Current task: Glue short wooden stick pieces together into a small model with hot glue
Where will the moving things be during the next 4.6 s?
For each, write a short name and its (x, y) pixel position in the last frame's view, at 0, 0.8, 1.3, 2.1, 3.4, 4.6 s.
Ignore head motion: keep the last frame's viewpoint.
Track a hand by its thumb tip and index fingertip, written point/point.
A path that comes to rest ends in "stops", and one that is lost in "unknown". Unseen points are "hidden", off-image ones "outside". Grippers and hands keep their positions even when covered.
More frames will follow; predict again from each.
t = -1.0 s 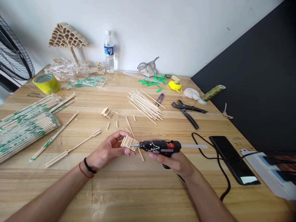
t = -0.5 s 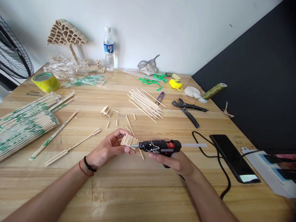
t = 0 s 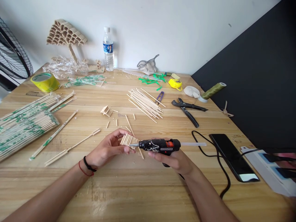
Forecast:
black hot glue gun: (161, 146) (162, 145) (162, 144) (162, 142) (144, 142) (159, 139)
left hand: (131, 150)/(131, 137) (131, 150)/(131, 137) (131, 150)/(131, 138) (131, 150)/(132, 137) (127, 148)/(129, 141) (134, 151)/(135, 144)
right hand: (148, 153)/(147, 155) (149, 151)/(149, 155) (149, 150)/(149, 153) (149, 147)/(152, 151) (135, 147)/(141, 142) (140, 145)/(148, 143)

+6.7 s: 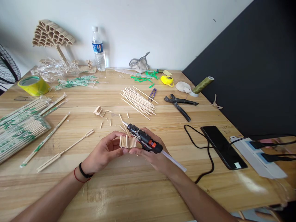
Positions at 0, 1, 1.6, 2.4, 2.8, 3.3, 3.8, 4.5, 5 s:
black hot glue gun: (146, 139) (146, 140) (146, 136) (147, 134) (154, 125) (150, 135) stops
small wooden stick model: (128, 142) (127, 143) (129, 141) (128, 138) (127, 138) (111, 194) stops
left hand: (127, 150)/(129, 137) (127, 150)/(128, 137) (126, 147)/(128, 137) (125, 142)/(127, 133) (125, 141)/(126, 132) (106, 200)/(110, 182) (101, 201)/(104, 179) (109, 201)/(113, 185) (109, 201)/(115, 186)
right hand: (128, 149)/(132, 138) (129, 149)/(132, 138) (130, 147)/(133, 137) (132, 143)/(135, 137) (144, 131)/(150, 130) (149, 157)/(146, 154) (129, 195)/(126, 193) (120, 193)/(117, 194) (119, 191)/(116, 196)

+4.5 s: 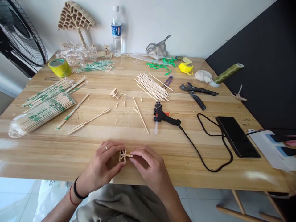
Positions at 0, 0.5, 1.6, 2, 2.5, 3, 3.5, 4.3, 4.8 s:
left hand: (123, 160)/(127, 149) (124, 160)/(129, 149) (121, 160)/(125, 146) (119, 156)/(128, 146) (118, 162)/(125, 146) (121, 157)/(124, 153) (124, 158)/(124, 154) (120, 155)/(125, 145) (119, 153)/(123, 154)
right hand: (132, 156)/(130, 156) (132, 155)/(129, 157) (136, 154)/(134, 153) (141, 152)/(137, 151) (141, 152)/(137, 151) (137, 157)/(133, 153) (132, 154)/(128, 153) (138, 155)/(133, 151) (135, 154)/(133, 156)

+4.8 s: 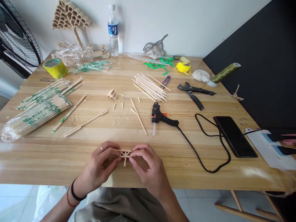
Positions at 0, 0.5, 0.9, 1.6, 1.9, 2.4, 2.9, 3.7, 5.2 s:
small wooden stick model: (125, 155) (125, 155) (125, 155) (125, 155) (126, 155) (125, 155) (125, 155) (131, 118) (133, 123)
left hand: (117, 156)/(121, 157) (118, 164)/(124, 147) (119, 161)/(126, 147) (121, 161)/(128, 150) (120, 164)/(127, 150) (119, 157)/(123, 149) (119, 155)/(122, 151) (125, 120)/(130, 115) (127, 121)/(133, 120)
right hand: (133, 157)/(131, 159) (132, 156)/(130, 159) (132, 157)/(129, 159) (132, 156)/(130, 158) (132, 156)/(130, 158) (134, 156)/(131, 153) (137, 154)/(132, 150) (135, 114)/(133, 115) (136, 118)/(135, 120)

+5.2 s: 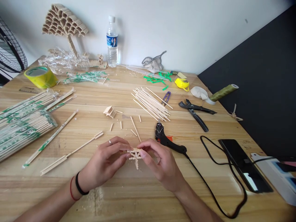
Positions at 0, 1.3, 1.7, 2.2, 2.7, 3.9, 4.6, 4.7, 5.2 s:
left hand: (128, 154)/(135, 152) (128, 151)/(130, 146) (129, 153)/(130, 147) (130, 154)/(130, 147) (129, 152)/(130, 148) (130, 150)/(131, 150) stops

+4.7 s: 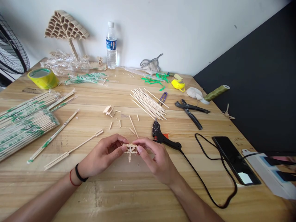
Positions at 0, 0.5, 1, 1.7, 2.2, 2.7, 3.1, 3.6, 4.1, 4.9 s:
right hand: (136, 146)/(132, 145) (137, 147)/(132, 147) (137, 147)/(131, 147) (136, 148)/(131, 148) (136, 148)/(131, 148) (135, 149)/(131, 149) (135, 150)/(131, 150) (134, 150)/(131, 151) stops

